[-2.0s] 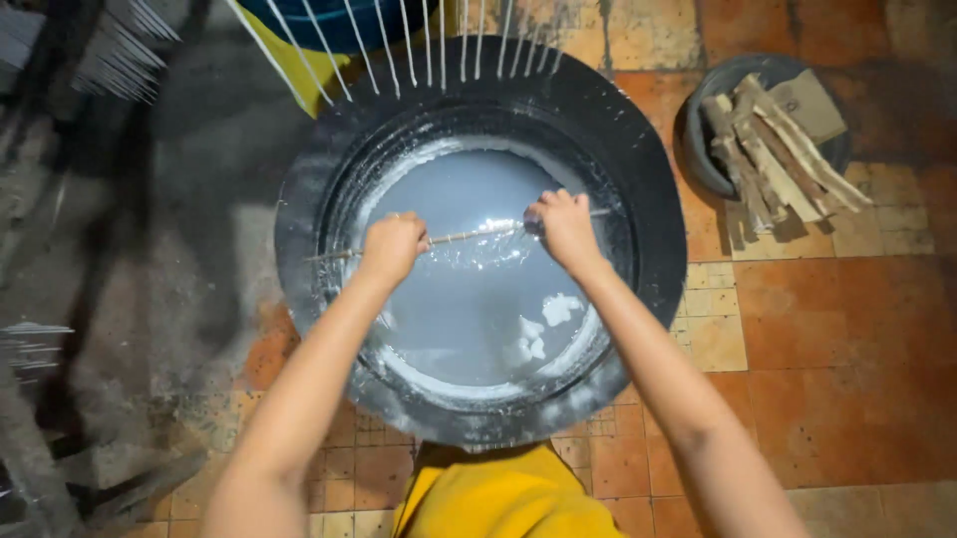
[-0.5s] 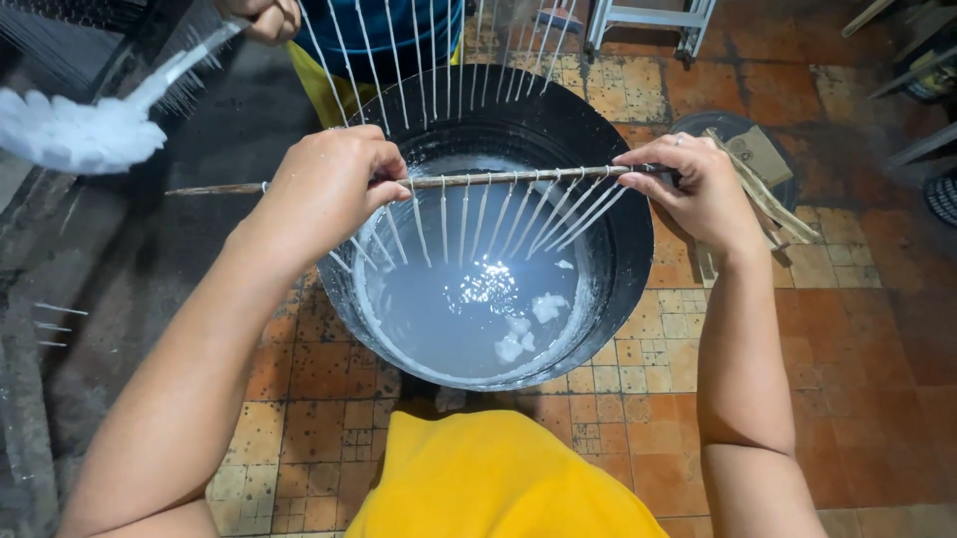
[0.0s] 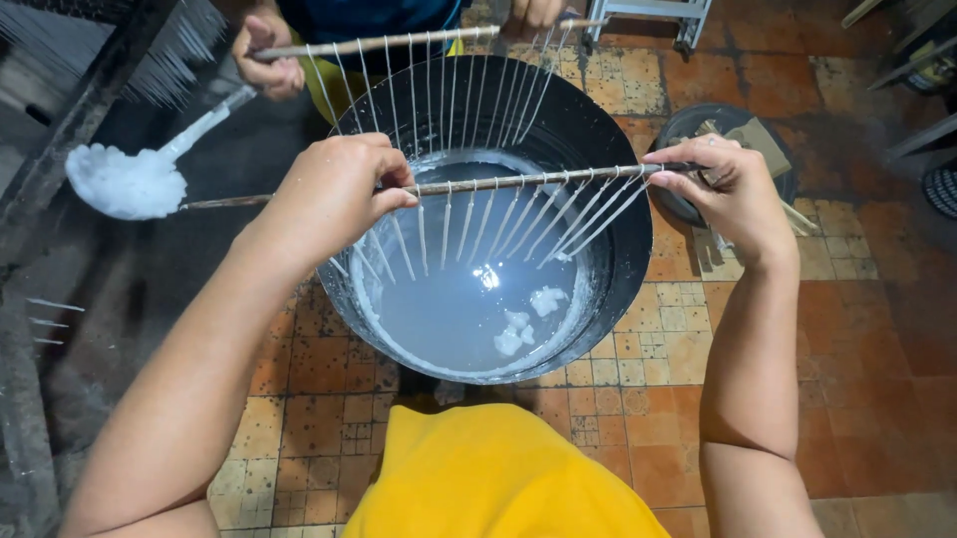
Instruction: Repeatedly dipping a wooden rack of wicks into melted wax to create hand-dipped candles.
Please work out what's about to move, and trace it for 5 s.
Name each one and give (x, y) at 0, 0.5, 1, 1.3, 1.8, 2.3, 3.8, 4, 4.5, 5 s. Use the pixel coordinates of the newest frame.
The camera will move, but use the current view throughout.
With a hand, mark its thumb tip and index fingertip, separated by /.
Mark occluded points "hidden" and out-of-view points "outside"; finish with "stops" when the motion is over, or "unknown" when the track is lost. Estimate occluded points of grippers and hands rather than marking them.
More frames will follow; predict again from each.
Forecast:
wooden stick with hanging candle wicks: (467, 187) (487, 232) (485, 254) (488, 247) (493, 247) (475, 209) (463, 233) (468, 202) (473, 164) (483, 171)
left hand: (418, 205)/(403, 191) (452, 247)/(441, 242) (344, 267)/(339, 245) (308, 263)/(311, 254) (363, 208)/(390, 210) (439, 219)/(438, 212) (427, 229)/(427, 237) (426, 211)/(421, 211) (420, 180)/(411, 170) (424, 184)/(400, 184)
right hand: (653, 180)/(646, 160) (588, 234)/(584, 205) (601, 248)/(595, 233) (601, 243)/(595, 232) (598, 248)/(590, 234) (537, 212)/(540, 201) (509, 228)/(510, 221) (518, 199)/(523, 190) (572, 159)/(579, 148) (606, 174)/(618, 161)

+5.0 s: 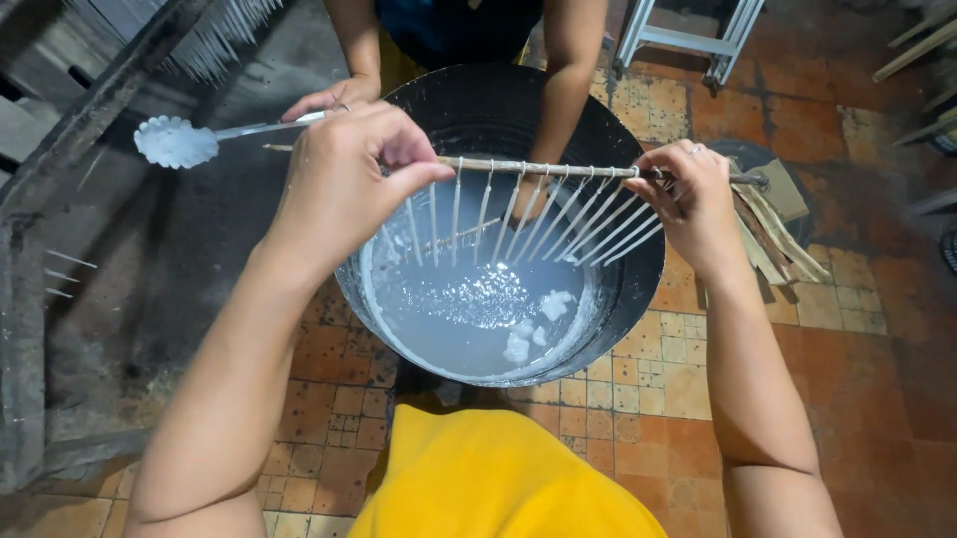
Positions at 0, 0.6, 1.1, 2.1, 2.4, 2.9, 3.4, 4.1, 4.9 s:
wooden stick with hanging candle wicks: (508, 167) (516, 185) (519, 195) (480, 245) (474, 284) (473, 275) (486, 221) (494, 203) (491, 212)
left hand: (451, 170)/(429, 167) (390, 181)/(390, 144) (417, 206)/(430, 156) (450, 249)/(447, 246) (442, 281)/(439, 283) (445, 273)/(442, 274) (454, 229)/(444, 222) (454, 214)/(445, 203) (464, 223)/(450, 211)
right hand: (626, 186)/(639, 175) (634, 202)/(645, 188) (632, 209)/(641, 196) (522, 245)/(527, 240) (509, 282)/(511, 278) (513, 276)/(515, 271) (554, 228)/(559, 220) (639, 223)/(641, 184) (650, 227)/(638, 204)

